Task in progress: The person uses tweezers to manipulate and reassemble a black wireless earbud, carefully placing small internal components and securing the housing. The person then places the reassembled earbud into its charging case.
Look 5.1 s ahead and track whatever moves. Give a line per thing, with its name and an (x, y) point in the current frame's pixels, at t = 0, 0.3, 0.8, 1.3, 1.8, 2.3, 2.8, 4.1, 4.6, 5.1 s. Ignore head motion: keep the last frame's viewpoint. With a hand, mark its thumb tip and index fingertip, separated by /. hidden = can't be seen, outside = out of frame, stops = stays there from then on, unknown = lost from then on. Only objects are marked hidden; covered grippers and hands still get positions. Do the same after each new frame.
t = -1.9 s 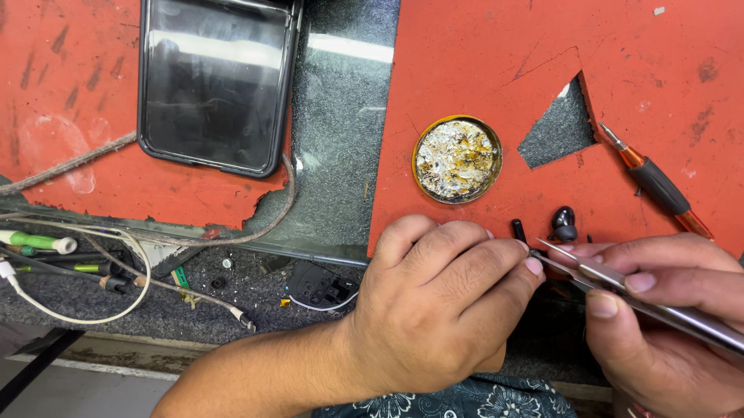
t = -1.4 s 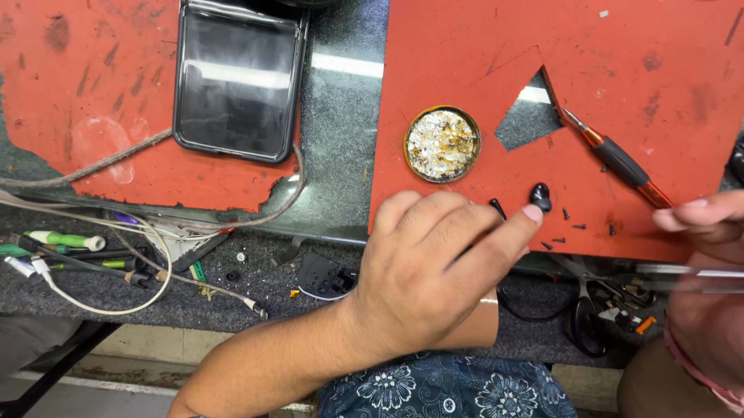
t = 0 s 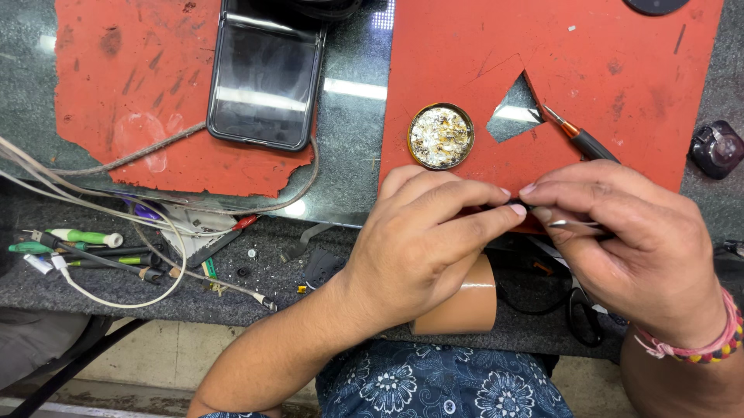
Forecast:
silver metal tweezers: (578, 224) (572, 230) (571, 236) (550, 231) (536, 241) (554, 247) (543, 243) (555, 245) (593, 250) (632, 257)
black earbud half with stem: (511, 208) (514, 211) (517, 215) (516, 211) (530, 207) (524, 197) (522, 207) (516, 207) (510, 208) (504, 205)
rounded black earbud shell: (523, 206) (518, 206) (509, 207) (499, 209) (503, 213) (501, 211) (510, 204) (504, 198) hidden hidden
left hand: (493, 232)/(519, 206) (490, 237)/(506, 219) (488, 230)/(505, 209) (493, 228)/(514, 181) (489, 233)/(507, 204) (498, 230)/(497, 201) (490, 219)/(508, 193) (493, 217)/(497, 190) (482, 267)/(492, 239) (483, 260)/(485, 243)
right hand: (549, 212)/(539, 190) (536, 215)/(529, 195) (533, 219)/(536, 200) (512, 234)/(539, 191) (510, 225)/(533, 154) (501, 238)/(550, 202) (512, 218)/(539, 210) (529, 217)/(539, 193) (636, 219)/(619, 218) (562, 243)/(594, 234)

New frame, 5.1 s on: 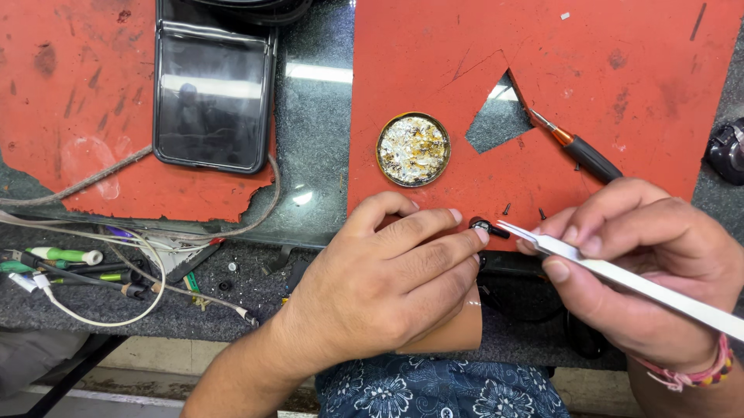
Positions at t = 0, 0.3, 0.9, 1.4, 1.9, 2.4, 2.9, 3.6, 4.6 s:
silver metal tweezers: (634, 282) (626, 276) (608, 287) (609, 288) (611, 291) (628, 285) (552, 282) (545, 284) (552, 281)
rounded black earbud shell: hidden hidden hidden hidden hidden hidden (472, 262) (468, 271) (474, 236)
left hand: (465, 284)/(466, 266) (463, 285)/(473, 256) (463, 287)/(467, 258) (462, 288)/(467, 260) (465, 289)/(469, 259) (471, 288)/(471, 269) (457, 281)/(463, 254) (460, 290)/(466, 262) (470, 255)/(468, 230)
right hand: (555, 262)/(591, 255) (548, 258)/(565, 241) (518, 252)/(540, 248) (519, 250)/(542, 248) (516, 254)/(541, 250) (543, 249)/(572, 247) (494, 249)/(498, 207) (488, 243)/(496, 217) (492, 242)/(500, 213)

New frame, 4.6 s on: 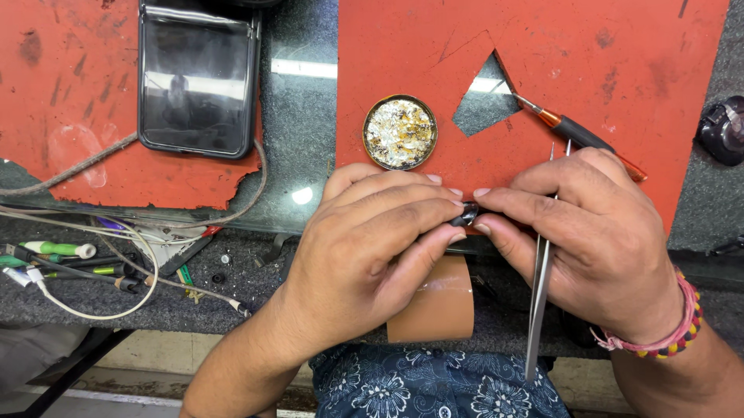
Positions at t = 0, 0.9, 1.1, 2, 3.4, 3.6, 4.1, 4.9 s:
silver metal tweezers: (542, 265) (537, 255) (529, 265) (516, 273) (520, 265) (516, 260) (514, 254) (522, 261)
black earbud half with stem: (472, 212) (482, 209) (479, 210) (472, 209) (471, 204) (470, 199) (467, 208) (458, 202)
rounded black earbud shell: (459, 218) (468, 210) (468, 211) (466, 204) (463, 200) (466, 199) (473, 199) (475, 199)
left hand: (456, 238)/(453, 212) (452, 231)/(458, 217) (449, 232)/(455, 219) (449, 239)/(463, 212) (446, 216)/(454, 206) (450, 213)/(464, 193) (443, 210)/(467, 187) (450, 219)/(463, 183)
right hand: (482, 227)/(488, 196) (491, 225)/(500, 195) (488, 224)/(505, 211) (468, 236)/(494, 201) (464, 233)/(487, 197) (466, 225)/(485, 191) (475, 242)/(479, 173) (466, 229)/(478, 182)

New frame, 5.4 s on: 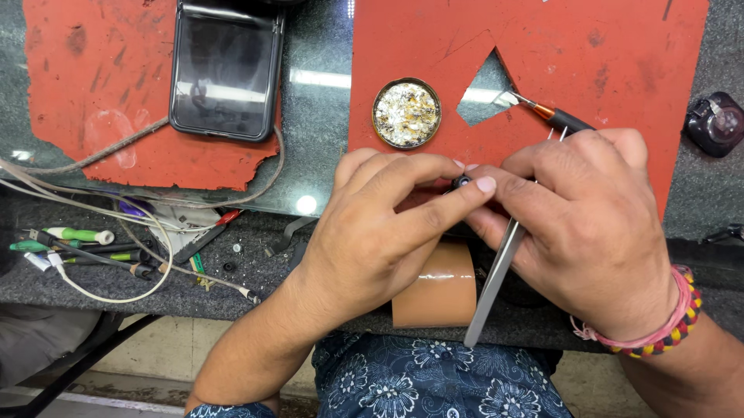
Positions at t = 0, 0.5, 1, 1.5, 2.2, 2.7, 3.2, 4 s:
silver metal tweezers: (509, 240) (606, 268) (623, 252) (614, 252) (603, 254) stops
left hand: (448, 214)/(487, 181) (449, 214)/(463, 185) (462, 219)/(462, 193) (459, 219)/(467, 186) (452, 221)/(470, 185) stops
right hand: (473, 210)/(488, 186) (519, 210)/(520, 186) (522, 229)/(556, 224) (504, 225)/(531, 223) (503, 229)/(528, 223) stops

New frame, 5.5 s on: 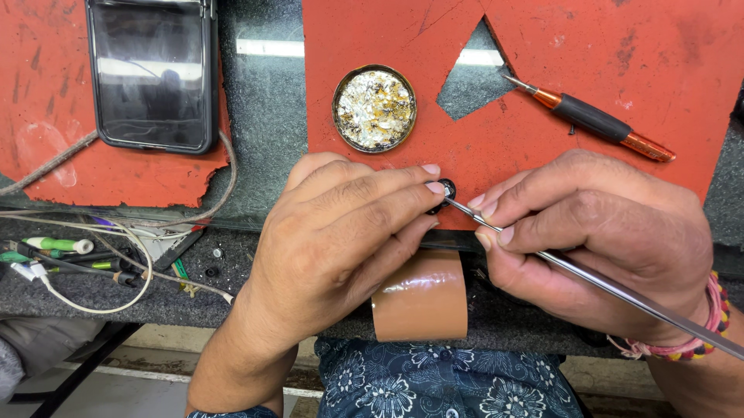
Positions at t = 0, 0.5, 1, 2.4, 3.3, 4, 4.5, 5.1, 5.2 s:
right hand: (481, 236)/(511, 239) (482, 238)/(511, 237) (481, 236)/(508, 238) (482, 238)/(511, 239) (485, 248)/(516, 242) stops

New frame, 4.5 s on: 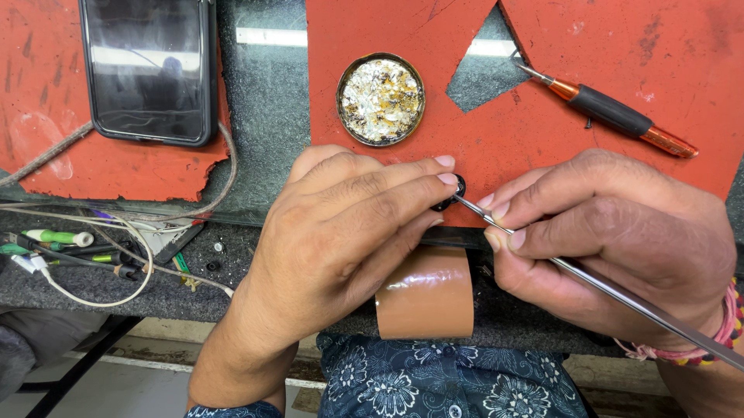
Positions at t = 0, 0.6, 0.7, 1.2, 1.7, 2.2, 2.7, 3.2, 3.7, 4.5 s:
silver metal tweezers: (610, 289) (609, 288) (609, 289) (638, 282) (565, 283) (563, 301) (547, 292) (551, 285) (546, 280) (545, 285)
black earbud half with stem: (456, 188) (455, 188) (455, 188) (451, 195) (441, 215) (434, 201) (444, 202) (432, 198) (445, 211) (447, 221)
rounded black earbud shell: hidden hidden hidden hidden (458, 213) (473, 201) (465, 193) (459, 190) (454, 196) hidden
left hand: (428, 227)/(447, 184) (434, 223)/(447, 183) (434, 223)/(446, 187) (429, 221)/(442, 186) (420, 222)/(441, 176) (422, 219)/(433, 163) (448, 230)/(437, 180) (428, 242)/(420, 174) (436, 229)/(438, 175) (429, 238)/(443, 202)
right hand: (489, 251)/(518, 243) (488, 248)/(517, 240) (488, 249)/(517, 241) (523, 217)/(559, 224) (476, 216)/(467, 190) (482, 207)/(493, 198) (479, 211)/(488, 199) (479, 207)/(483, 193) (474, 216)/(476, 193) (474, 215)/(472, 197)

